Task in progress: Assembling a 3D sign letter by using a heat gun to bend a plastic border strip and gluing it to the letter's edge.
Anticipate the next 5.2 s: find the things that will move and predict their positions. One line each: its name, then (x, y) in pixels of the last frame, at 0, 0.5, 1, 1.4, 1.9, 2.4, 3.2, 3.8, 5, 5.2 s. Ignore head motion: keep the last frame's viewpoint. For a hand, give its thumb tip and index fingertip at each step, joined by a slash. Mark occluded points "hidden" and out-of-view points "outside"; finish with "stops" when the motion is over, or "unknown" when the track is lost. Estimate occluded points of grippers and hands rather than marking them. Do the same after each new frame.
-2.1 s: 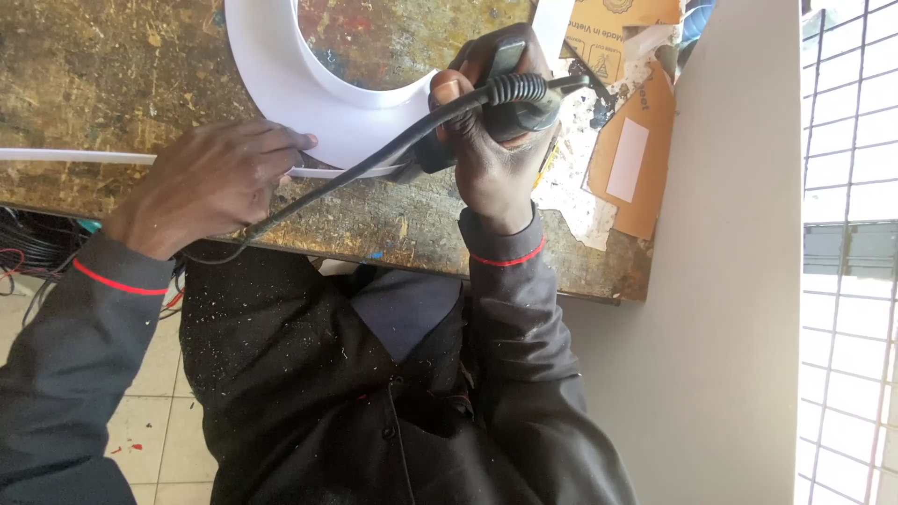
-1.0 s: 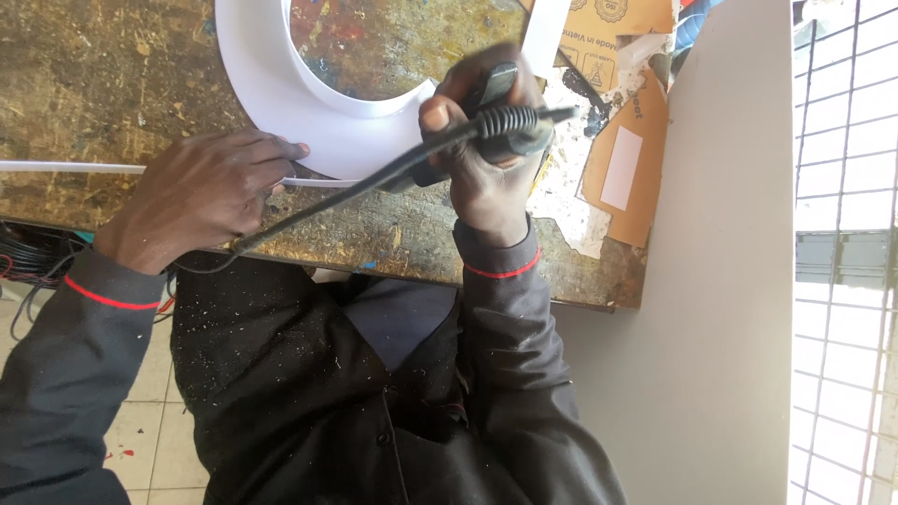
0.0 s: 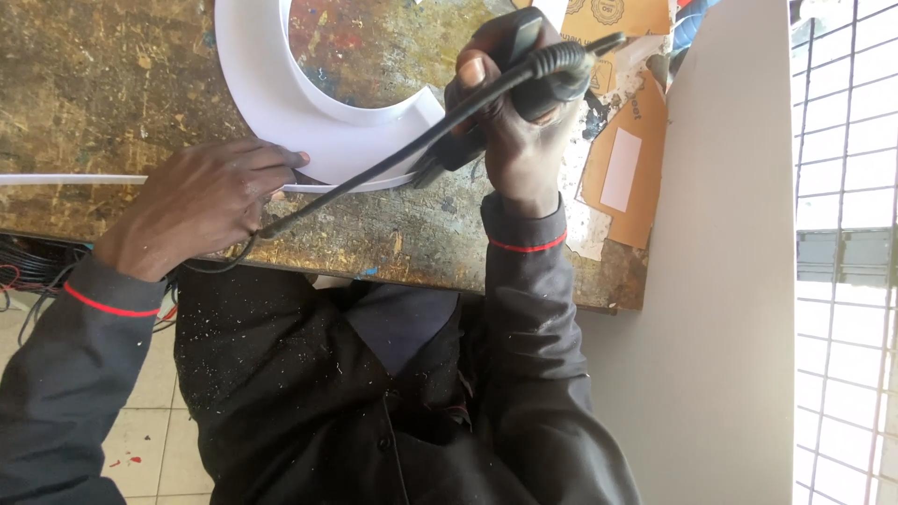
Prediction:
black corded heating tongs: (498, 112) (490, 122) (423, 147) (427, 147) (467, 166) (476, 161) (440, 168) (430, 167) (470, 147) (477, 143)
long white plastic border strip: (136, 180) (135, 176) (130, 176) (129, 176) (138, 213) (66, 229) (124, 209) (124, 205) stops
left hand: (251, 205)/(294, 177) (249, 202)/(295, 170) (255, 186)/(296, 161) (256, 195)/(282, 182) (307, 207)/(332, 190) (263, 224)/(307, 191) (247, 226)/(313, 180) (248, 230)/(312, 173) (246, 224)/(307, 181) (258, 214)/(304, 187)
right hand: (466, 56)/(476, 54) (462, 73)/(476, 58) (365, 110)/(383, 107) (357, 100)/(384, 107) (421, 131)/(452, 130) (415, 114)/(442, 110) (378, 119)/(409, 113) (374, 116)/(394, 117) (431, 108)/(438, 115) (435, 110)/(448, 103)

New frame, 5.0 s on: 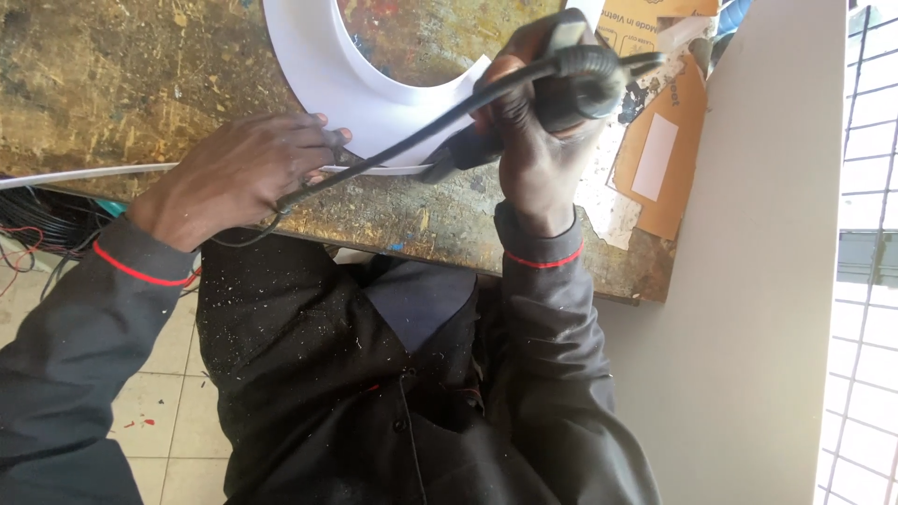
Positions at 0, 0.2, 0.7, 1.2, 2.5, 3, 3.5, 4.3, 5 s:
black corded heating tongs: (533, 112) (538, 110) (527, 114) (555, 98) (517, 103) (551, 109) (582, 114) (613, 259) (557, 221)
white C-shaped sign letter: (337, 87) (337, 86) (335, 86) (336, 84) (260, 103) (266, 105) (260, 101) (264, 101) (269, 101)
long white plastic border strip: (161, 167) (165, 165) (160, 167) (161, 164) (128, 228) (130, 221) (140, 198) (150, 187) (158, 187)
left hand: (275, 192)/(340, 151) (288, 182)/(335, 157) (276, 183)/(339, 153) (288, 179)/(338, 151) (268, 199)/(315, 176) (278, 195)/(309, 178) (270, 197)/(311, 170) stops
right hand: (498, 67)/(501, 76) (500, 69)/(510, 65) (488, 67)/(497, 67) (526, 50)/(516, 72) (462, 86)/(455, 83) unknown

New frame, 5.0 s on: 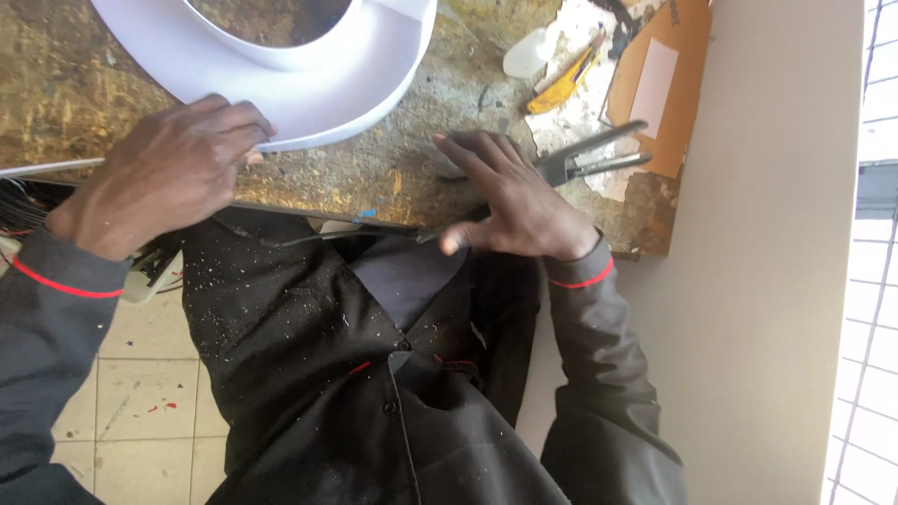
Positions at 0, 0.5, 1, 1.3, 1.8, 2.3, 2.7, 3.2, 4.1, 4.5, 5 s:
small translucent glue bottle: (530, 53) (530, 53) (530, 53) (530, 53) (519, 40) outside outside (343, 22) (352, 16) outside (347, 22)
white C-shaped sign letter: (203, 59) (204, 64) (204, 64) (203, 62) (198, 60) (190, 61) (192, 72) (180, 58) (184, 55) (175, 46) (172, 44)
long white plastic border strip: (91, 163) (88, 165) (92, 161) (90, 162) (93, 163) (93, 165) (107, 167) (104, 154) (113, 152) stops
left hand: (231, 150)/(265, 128) (231, 154)/(267, 129) (232, 151)/(266, 137) (230, 151)/(266, 136) (233, 149)/(263, 139) (242, 158)/(270, 146) (252, 172)/(276, 151) (249, 157)/(270, 137) (259, 158)/(278, 133) stops
right hand: (440, 249)/(429, 145) (393, 153)/(418, 98) (359, 182)/(393, 123) (349, 191)/(366, 138) (503, 50)/(515, 8) (384, 34)/outside (322, 11)/outside (313, 30)/(348, 22) (321, 28)/(357, 19) (337, 12)/(372, 1) (313, 31)/(350, 22)

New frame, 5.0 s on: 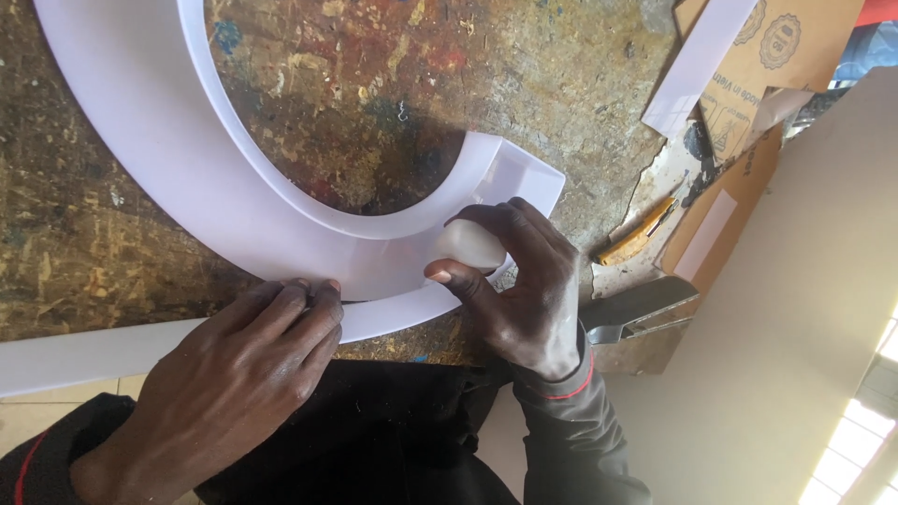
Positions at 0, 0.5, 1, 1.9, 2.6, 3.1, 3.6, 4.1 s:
small translucent glue bottle: (467, 248) (531, 200) (450, 253) (609, 234) (605, 220) stops
white C-shaped sign letter: (196, 171) (199, 172) (201, 176) (220, 202) (248, 225) (274, 260) (278, 262) (274, 237)
long white plastic border strip: (118, 351) (119, 351) (111, 351) (96, 355) (93, 377) (95, 371) (105, 359) (110, 350)
left hand: (313, 338)/(332, 296) (311, 336)/(332, 295) (309, 337)/(327, 306) (266, 305)/(309, 281) (270, 308)/(313, 281) (270, 308)/(311, 288) (278, 308)/(295, 306) (282, 302)/(292, 304)
right hand: (431, 267)/(462, 227) (487, 201)/(527, 181) (410, 282)/(440, 233) (600, 247)/(625, 224) (536, 314)/(539, 326) (376, 288)/(401, 230) (374, 301)/(389, 242) unknown

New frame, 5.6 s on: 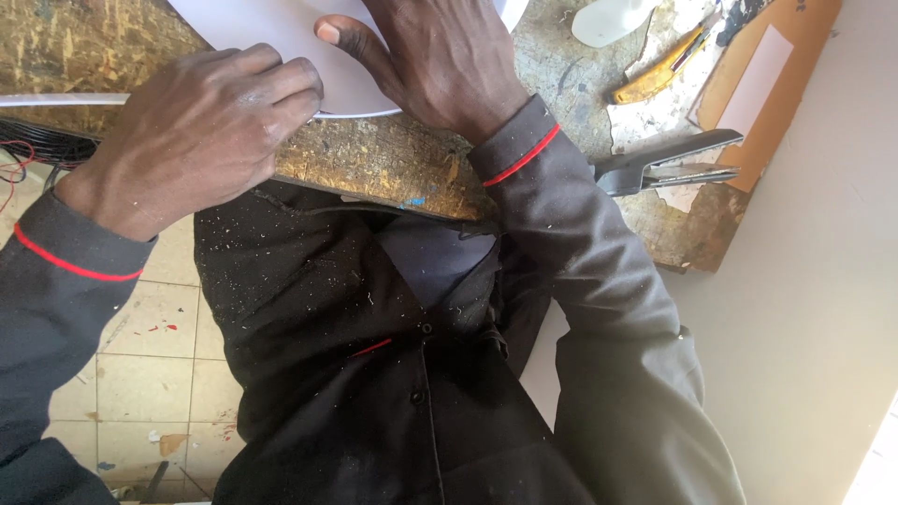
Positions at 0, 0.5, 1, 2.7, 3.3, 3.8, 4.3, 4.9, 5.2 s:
white C-shaped sign letter: (264, 21) (260, 16) (258, 16) (267, 22) (261, 23) (252, 10) (257, 9) outside outside
long white plastic border strip: (105, 98) (102, 100) (100, 104) (123, 106) (119, 107) stops
left hand: (275, 98)/(286, 111) (271, 94)/(259, 121) (260, 98)/(260, 127) (271, 93)/(262, 131) (273, 96)/(267, 123) (289, 98)/(275, 117) (280, 98)/(287, 106) (277, 96)/(278, 105) (271, 93)/(268, 121)
right hand: (331, 32)/(382, 13) (337, 31)/(395, 25) (334, 40)/outside (356, 29)/(385, 19) unknown

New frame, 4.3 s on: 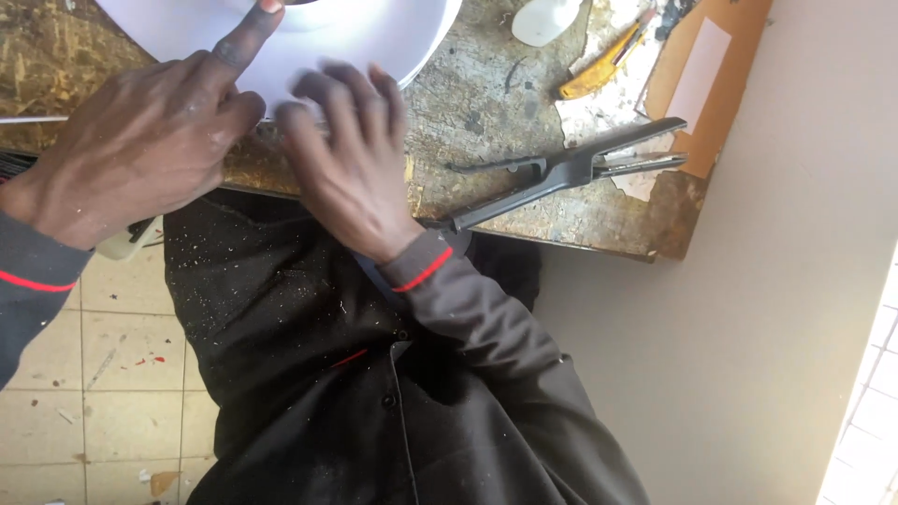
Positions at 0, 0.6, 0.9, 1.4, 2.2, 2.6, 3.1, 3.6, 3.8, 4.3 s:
white C-shaped sign letter: (194, 21) (181, 12) (180, 9) (167, 5) outside outside outside outside outside outside
long white plastic border strip: (53, 119) (52, 118) (51, 119) (46, 119) (46, 118) (41, 119) (42, 119) (44, 118) (35, 115) (32, 110)
left hand: (224, 106)/(232, 113) (222, 104)/(224, 113) (216, 101)/(214, 128) (212, 102)/(210, 127) (214, 103)/(217, 118) stops
right hand: (291, 129)/(292, 111) (504, 81)/(529, 47) (381, 124)/(426, 87) (481, 64)/(488, 80) (364, 116)/(395, 74) (372, 112)/(404, 64) (381, 93)/(397, 83) (391, 82)/(418, 66) (446, 37)/(486, 15) (358, 157)/(435, 61)

